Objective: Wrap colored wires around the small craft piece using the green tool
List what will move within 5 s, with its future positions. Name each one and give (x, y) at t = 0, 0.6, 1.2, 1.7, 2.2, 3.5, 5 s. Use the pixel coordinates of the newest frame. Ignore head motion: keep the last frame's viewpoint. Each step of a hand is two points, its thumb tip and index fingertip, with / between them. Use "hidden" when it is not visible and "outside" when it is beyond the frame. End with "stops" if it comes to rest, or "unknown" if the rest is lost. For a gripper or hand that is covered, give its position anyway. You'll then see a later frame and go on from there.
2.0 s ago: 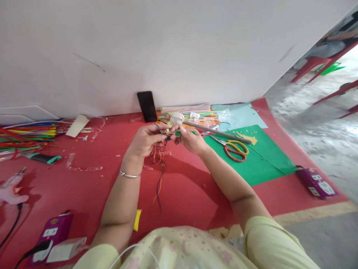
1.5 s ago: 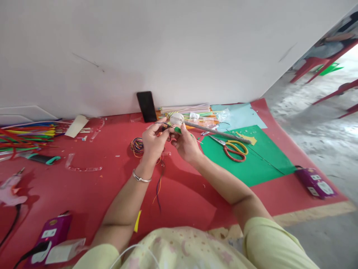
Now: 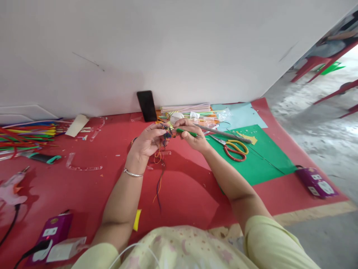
small craft piece with colored wires: (169, 132) (169, 133) (167, 133) (166, 132) (169, 131) (169, 129) (173, 141)
left hand: (167, 132)/(168, 127) (168, 132)/(168, 127) (166, 132)/(167, 127) (164, 133)/(166, 128) (172, 132)/(169, 126) (169, 126)/(168, 120) (170, 145)/(174, 139)
right hand: (182, 134)/(173, 135) (180, 138)/(171, 134) (177, 143)/(171, 132) (178, 142)/(172, 134) (182, 127)/(173, 135) (178, 128)/(170, 132) (183, 135)/(181, 143)

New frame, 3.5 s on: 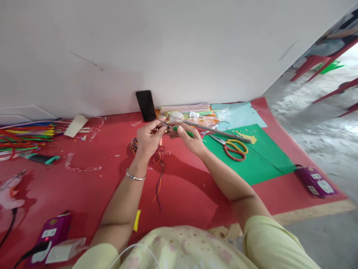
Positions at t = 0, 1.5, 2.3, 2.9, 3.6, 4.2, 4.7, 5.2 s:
small craft piece with colored wires: (168, 129) (173, 141) (171, 137) (171, 138) (167, 132) (165, 134) (168, 138) (166, 132)
green-handled hook tool: (185, 132) (187, 138) (185, 134) (185, 135) (180, 143) (183, 143) (181, 137) (184, 135)
left hand: (168, 126)/(167, 120) (169, 145)/(173, 139) (167, 140)/(168, 134) (169, 140)/(171, 134) (165, 133)/(166, 127) (162, 137)/(164, 130) (164, 140)/(166, 134) (167, 132)/(165, 122)
right hand: (177, 128)/(169, 132) (182, 135)/(180, 143) (180, 130)/(178, 138) (181, 132)/(179, 140) (171, 143)/(165, 137) (173, 142)/(166, 141) (179, 133)/(174, 141) (175, 132)/(168, 138)

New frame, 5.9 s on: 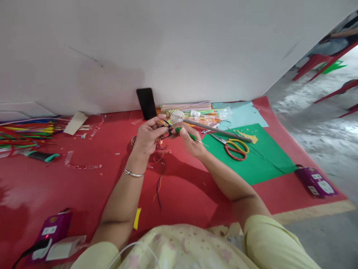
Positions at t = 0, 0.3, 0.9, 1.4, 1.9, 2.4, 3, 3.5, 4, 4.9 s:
green-handled hook tool: (187, 134) (187, 132) (183, 131) (180, 129) (183, 130) (188, 133) (190, 134) (181, 128) (186, 130) (183, 130)
left hand: (169, 129)/(166, 116) (170, 128)/(166, 116) (170, 126)/(166, 112) (168, 127)/(165, 112) (166, 130)/(167, 117) (162, 130)/(166, 118) (160, 135)/(167, 125) (168, 126)/(166, 114) (161, 129)/(167, 118) (170, 129)/(165, 116)
right hand: (181, 129)/(172, 135) (184, 127)/(174, 132) (185, 120)/(174, 129) (184, 117)/(174, 127) (185, 124)/(173, 133) (183, 133)/(172, 133) (186, 133)/(175, 138) (188, 114)/(173, 129) (185, 128)/(174, 134) (187, 120)/(172, 134)

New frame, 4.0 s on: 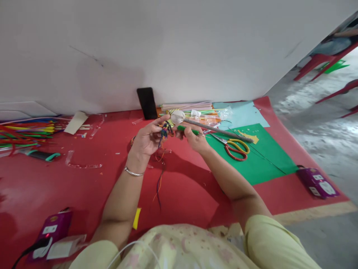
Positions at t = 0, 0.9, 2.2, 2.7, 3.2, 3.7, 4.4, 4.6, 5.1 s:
left hand: (162, 129)/(168, 118) (170, 128)/(166, 115) (161, 131)/(165, 123) (173, 128)/(169, 117) (174, 128)/(169, 119) (174, 130)/(168, 117) (169, 126)/(167, 119) stops
right hand: (185, 128)/(175, 134) (188, 120)/(172, 134) (182, 135)/(175, 136) (185, 117)/(174, 133) (183, 122)/(172, 128) (185, 113)/(175, 123) (182, 115)/(175, 124) stops

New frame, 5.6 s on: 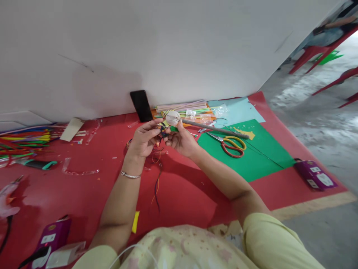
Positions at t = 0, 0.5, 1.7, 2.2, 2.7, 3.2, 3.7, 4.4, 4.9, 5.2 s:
small craft piece with colored wires: (164, 129) (164, 130) (165, 131) (165, 130) (166, 133) (168, 137) (166, 134) (163, 131) (159, 132) (161, 136)
green-handled hook tool: (175, 129) (175, 129) (174, 129) (174, 129) (175, 130) (180, 133) (185, 131) (176, 144) (175, 143) (184, 137)
left hand: (162, 131)/(161, 121) (163, 133)/(162, 121) (164, 131)/(162, 121) (162, 128)/(161, 121) (164, 135)/(163, 122) (163, 141)/(166, 128) (160, 137)/(163, 126) (161, 135)/(162, 126) (158, 134)/(159, 128) (161, 139)/(162, 133)
right hand: (175, 115)/(169, 129) (176, 116)/(169, 130) (177, 116)/(169, 131) (176, 116)/(169, 131) (174, 119)/(169, 132) (173, 128)/(175, 136) (173, 130)/(172, 139) (165, 147)/(162, 138) (165, 141)/(160, 140) (170, 136)/(165, 142)

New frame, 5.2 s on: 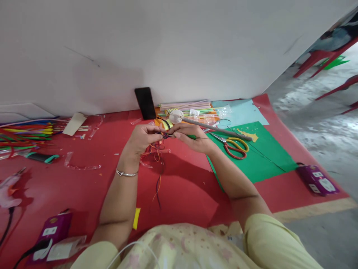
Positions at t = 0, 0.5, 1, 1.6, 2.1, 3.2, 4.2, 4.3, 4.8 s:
small craft piece with colored wires: (166, 134) (169, 134) (169, 129) (170, 126) (166, 130) (166, 130) (168, 127) stops
green-handled hook tool: (190, 136) (180, 132) (181, 128) (180, 128) (187, 129) (190, 131) (189, 129) (188, 130) (185, 129)
left hand: (165, 137)/(166, 131) (169, 137)/(170, 130) (169, 130)/(167, 120) (170, 126)/(164, 113) (163, 132)/(166, 121) (164, 135)/(167, 121) (167, 130)/(164, 118) (167, 129)/(163, 117) (168, 129)/(162, 111)
right hand: (175, 134)/(170, 141) (175, 123)/(173, 132) (178, 119)/(174, 129) (184, 115)/(173, 126) (185, 129)/(174, 134) (185, 129)/(176, 138) (183, 126)/(176, 134) (182, 127)/(172, 134) (185, 122)/(174, 128)

